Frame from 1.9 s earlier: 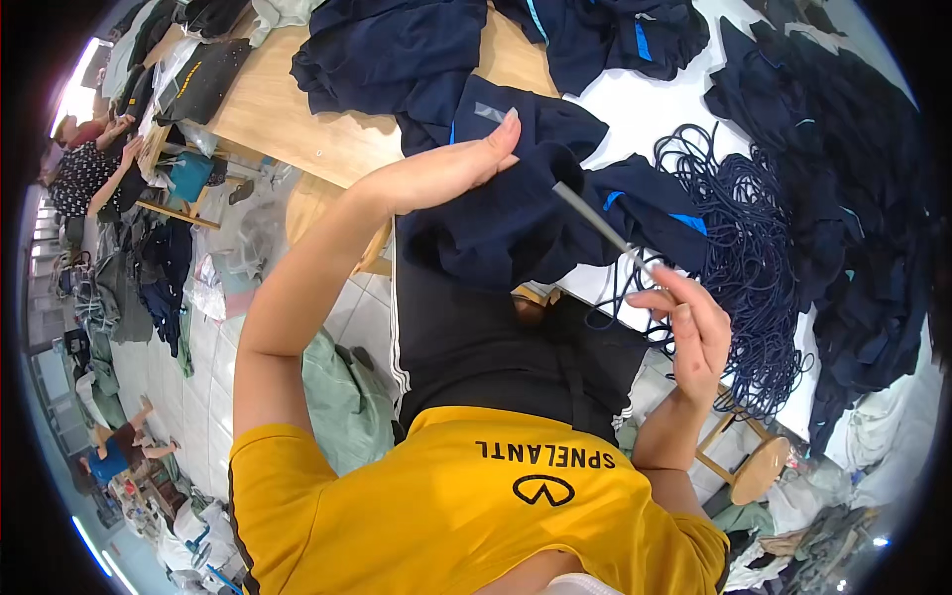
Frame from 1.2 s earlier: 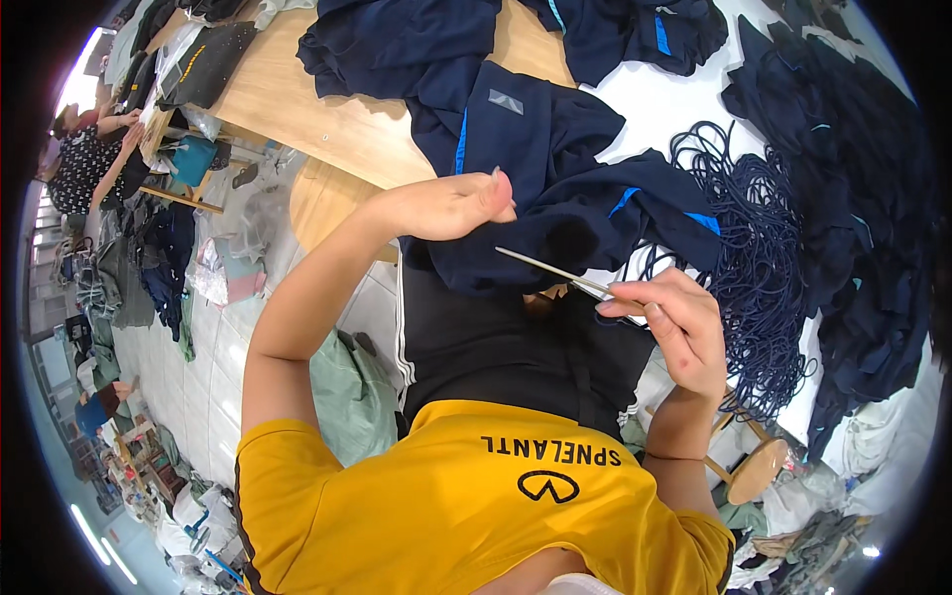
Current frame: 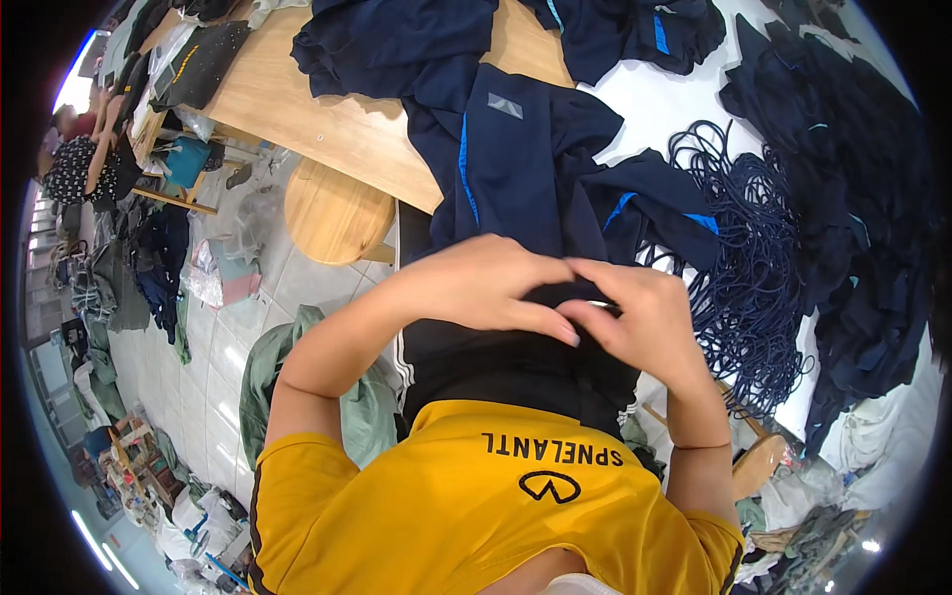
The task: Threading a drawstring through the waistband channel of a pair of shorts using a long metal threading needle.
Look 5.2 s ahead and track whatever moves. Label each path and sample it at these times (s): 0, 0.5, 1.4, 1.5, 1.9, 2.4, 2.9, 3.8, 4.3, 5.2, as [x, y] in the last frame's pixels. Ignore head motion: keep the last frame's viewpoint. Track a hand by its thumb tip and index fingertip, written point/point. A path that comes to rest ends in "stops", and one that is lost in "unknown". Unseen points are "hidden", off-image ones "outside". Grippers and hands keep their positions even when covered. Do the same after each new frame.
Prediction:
navy shorts with blue trim: [538, 186] [544, 195] [603, 224] [603, 226] [579, 204] [560, 183] [554, 208] [593, 223] [565, 237] [613, 253]
navy drawstring: hidden hidden hidden hidden hidden [614, 315] [612, 322] [629, 331] hidden hidden
left hand: [572, 327]/[547, 299] [544, 305]/[510, 290] [560, 246]/[564, 224] [554, 274]/[545, 269] [578, 296]/[575, 275] [514, 204]/[507, 192] [421, 148]/[416, 137] [589, 302]/[555, 276] [537, 183]/[528, 160] [570, 311]/[567, 295]
right hand: [572, 309]/[578, 265] [569, 298]/[589, 263] [706, 261]/[713, 260] [707, 287]/[714, 277] [589, 321]/[621, 188] [602, 237]/[613, 222] [661, 280]/[641, 247] [648, 308]/[667, 276] [631, 314]/[712, 246] [745, 290]/[742, 301]

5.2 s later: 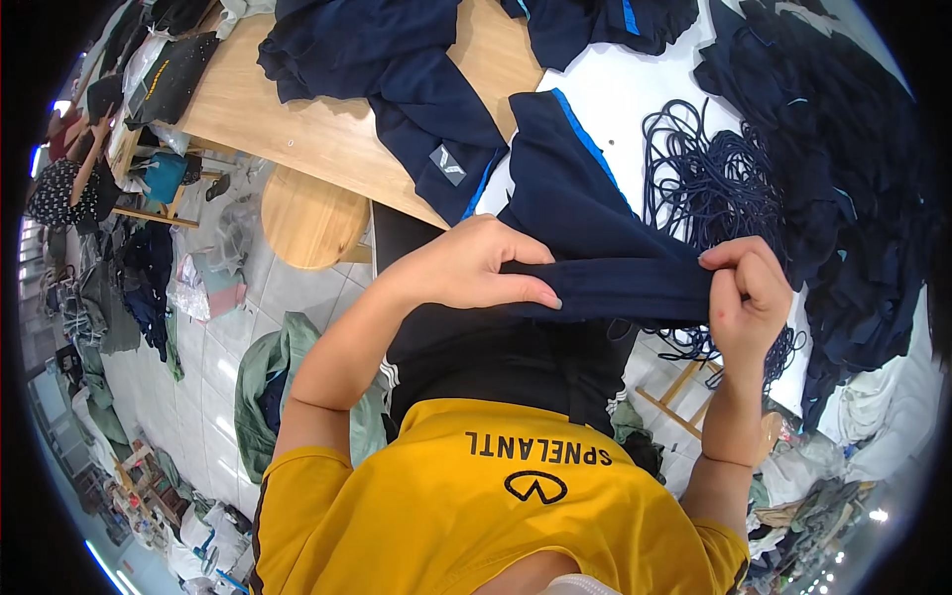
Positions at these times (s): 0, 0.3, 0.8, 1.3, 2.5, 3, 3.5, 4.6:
navy shorts with blue trim: [588, 238] [588, 232] [563, 203] [505, 193] [553, 221] [533, 221] [562, 233] [548, 231]
left hand: [547, 300]/[543, 284] [529, 296]/[525, 284] [571, 299]/[565, 274] [372, 155]/[341, 142] [543, 303]/[540, 282] [384, 199]/[396, 176] [547, 213]/[546, 198] [574, 313]/[549, 311]
right hand: [728, 269]/[725, 281] [758, 261]/[748, 270] [602, 277]/[628, 258] [590, 319]/[624, 235] [619, 291]/[631, 287] [629, 318]/[656, 242] [643, 270]/[650, 261] [559, 335]/[567, 233]

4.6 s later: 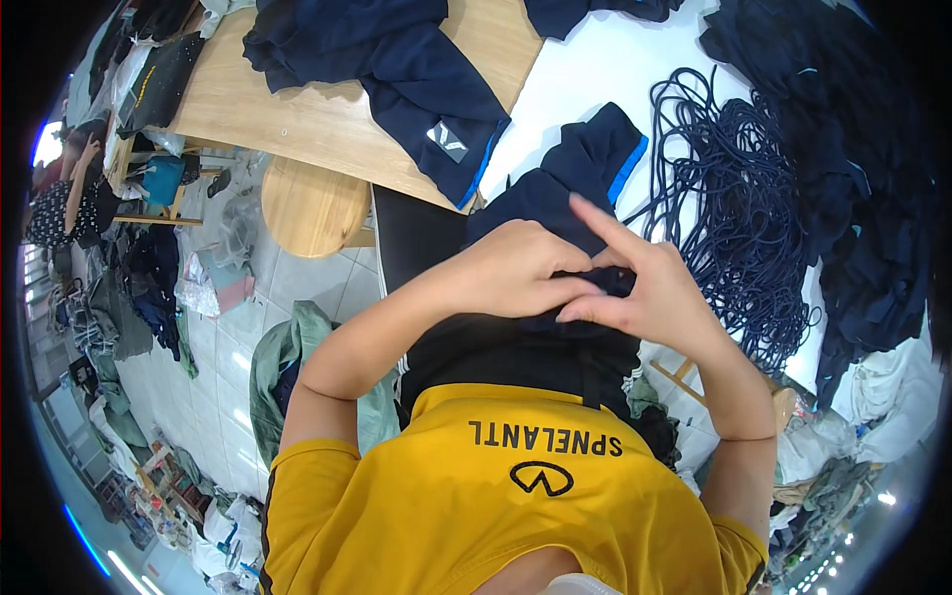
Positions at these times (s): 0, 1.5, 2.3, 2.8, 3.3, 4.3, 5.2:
long metal threading needle: hidden [540, 232] [151, 265] [327, 61] [368, 66] hidden hidden
navy shorts with blue trim: [558, 208] [583, 195] [684, 162] [560, 157] [550, 158] [536, 90] hidden
navy drawstring: hidden hidden [409, 189] [563, 249] [581, 251] [339, 138] hidden
left hand: [588, 294]/[561, 292] [588, 201]/[591, 213] [112, 283]/[113, 261] [219, 91]/[230, 79] [248, 65]/[254, 69] [301, 38]/[306, 3] [322, 170]/[325, 132]
right hand: [572, 317]/[578, 210] [606, 252]/[623, 270] [784, 147]/[794, 125] [513, 99]/[485, 86] [546, 105]/[537, 81] [739, 136]/[751, 64] unknown

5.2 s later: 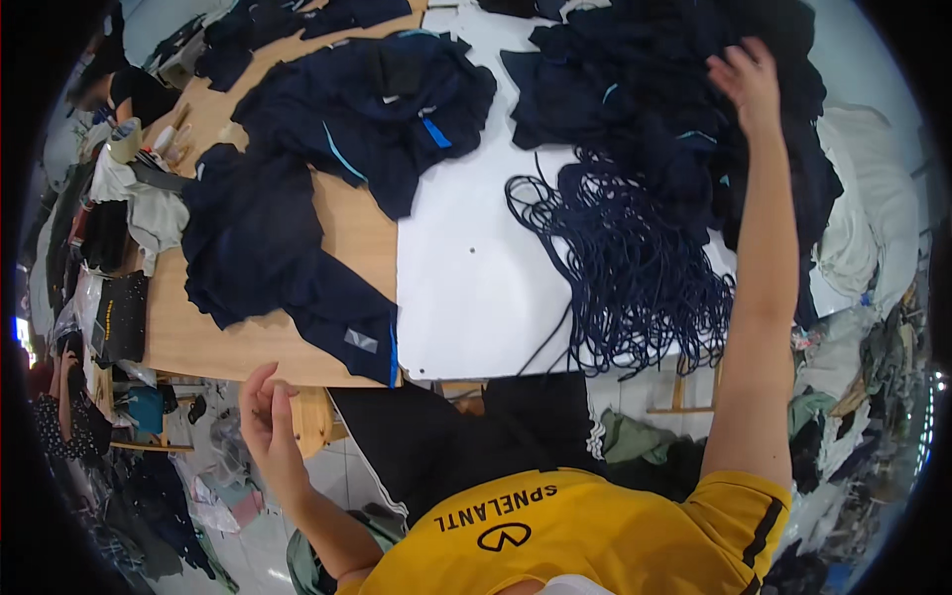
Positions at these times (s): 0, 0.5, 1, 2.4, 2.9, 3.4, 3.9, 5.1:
long metal threading needle: hidden [329, 436] hidden [465, 383] [424, 373] [385, 362] [398, 367] [592, 215]
navy drawstring: [553, 330] [553, 330] [541, 336] [541, 340] [555, 337] [533, 340] [535, 340] [544, 346]
left hand: [281, 395]/[273, 368] [340, 409]/[342, 390] [466, 397]/[458, 349] [461, 373]/[474, 371] [457, 380]/[463, 369] [319, 359]/[318, 348] [327, 360]/[324, 350] [261, 278]/[241, 264]
right hand: [722, 53]/[732, 46] [537, 296]/[534, 278] [463, 390]/[461, 380] [475, 321]/[468, 356] [489, 292]/[477, 315] [460, 346]/[477, 377] [455, 343]/[476, 372] [591, 248]/[579, 248]

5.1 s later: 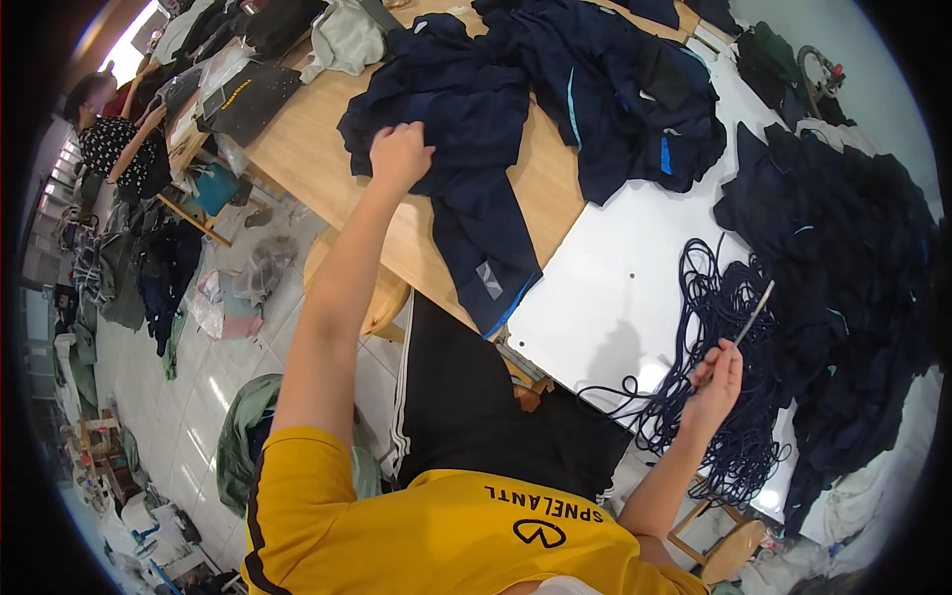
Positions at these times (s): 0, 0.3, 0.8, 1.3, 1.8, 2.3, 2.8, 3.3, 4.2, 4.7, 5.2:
long metal threading needle: [747, 324] [739, 336] [637, 276] [655, 333] [644, 333] [697, 319] [660, 342] [697, 344] [684, 302] [655, 299] [633, 364]
navy shorts with blue trim: [461, 164] [530, 239] [534, 278] [539, 278] [543, 286] [568, 295] [553, 294] [569, 305] [557, 338] [542, 343] [544, 342]
navy drawstring: [625, 393] [627, 399] [587, 375] [603, 398] [594, 397] [610, 393] [615, 417] [618, 402] [659, 446] [649, 434] [650, 427]
left hand: [435, 152]/[424, 126] [591, 332]/[598, 312] [538, 272]/[533, 259] [524, 258]/[525, 265] [516, 264]/[522, 271] [521, 280]/[540, 281] [507, 281]/[525, 277] [522, 323]/[543, 312] [631, 334]/[642, 328] [579, 369]/[591, 365] [567, 317]/[581, 315]
right hand: [727, 349]/[718, 342] [704, 342]/[699, 341] [600, 305]/[619, 308] [638, 335]/[626, 344] [606, 348]/[623, 352] [661, 340]/[666, 343] [626, 364]/[638, 370] [639, 366]/[657, 366] [648, 425]/[682, 382] [646, 369]/[667, 356] [668, 388]/[669, 370]

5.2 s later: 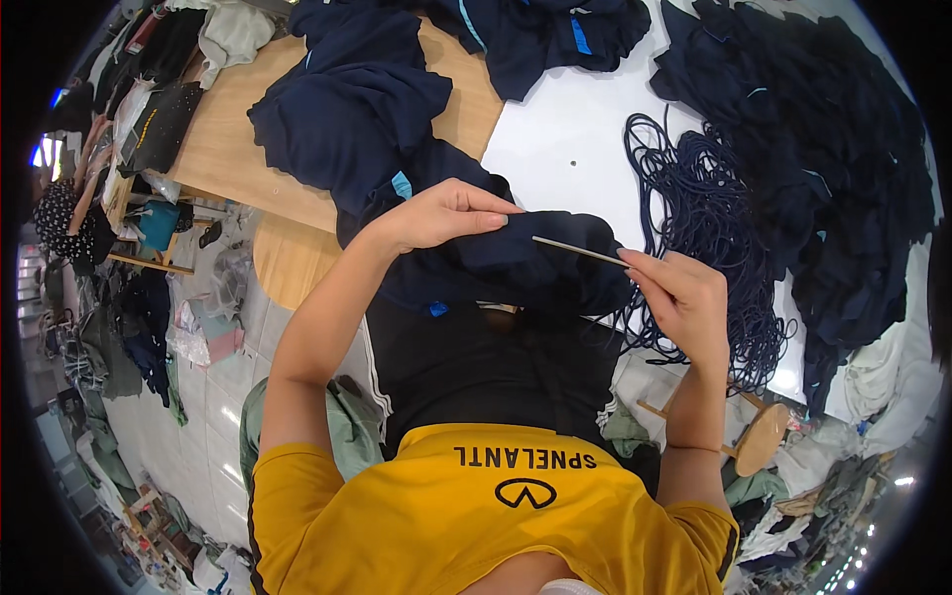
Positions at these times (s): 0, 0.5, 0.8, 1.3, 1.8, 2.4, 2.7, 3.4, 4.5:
long metal threading needle: [589, 253] [576, 261] [572, 295] hidden hidden hidden hidden hidden hidden
navy shorts with blue trim: [491, 256] [485, 263] [481, 246] [469, 239] [467, 243] [526, 278] [478, 250] [533, 270] [536, 234]
navy drawstring: [628, 320] [618, 325] [620, 328] [623, 334] [611, 328] [594, 319] [584, 314] [541, 338] [606, 263]
left hand: [504, 222]/[521, 216] [494, 234]/[515, 226] [504, 297]/[511, 281] [547, 286]/[561, 252] [536, 316]/[520, 305] [537, 264]/[533, 246] [405, 166]/[420, 156] [548, 246]/[563, 219] [483, 140]/[449, 147]
right hand: [638, 272]/[632, 250] [619, 276]/[612, 259] [577, 305]/[576, 255] [608, 293]/[628, 281] [558, 320]/[570, 272] [634, 255]/[618, 267] [649, 327]/[658, 317] [654, 292]/[655, 277] [611, 271]/[598, 259]

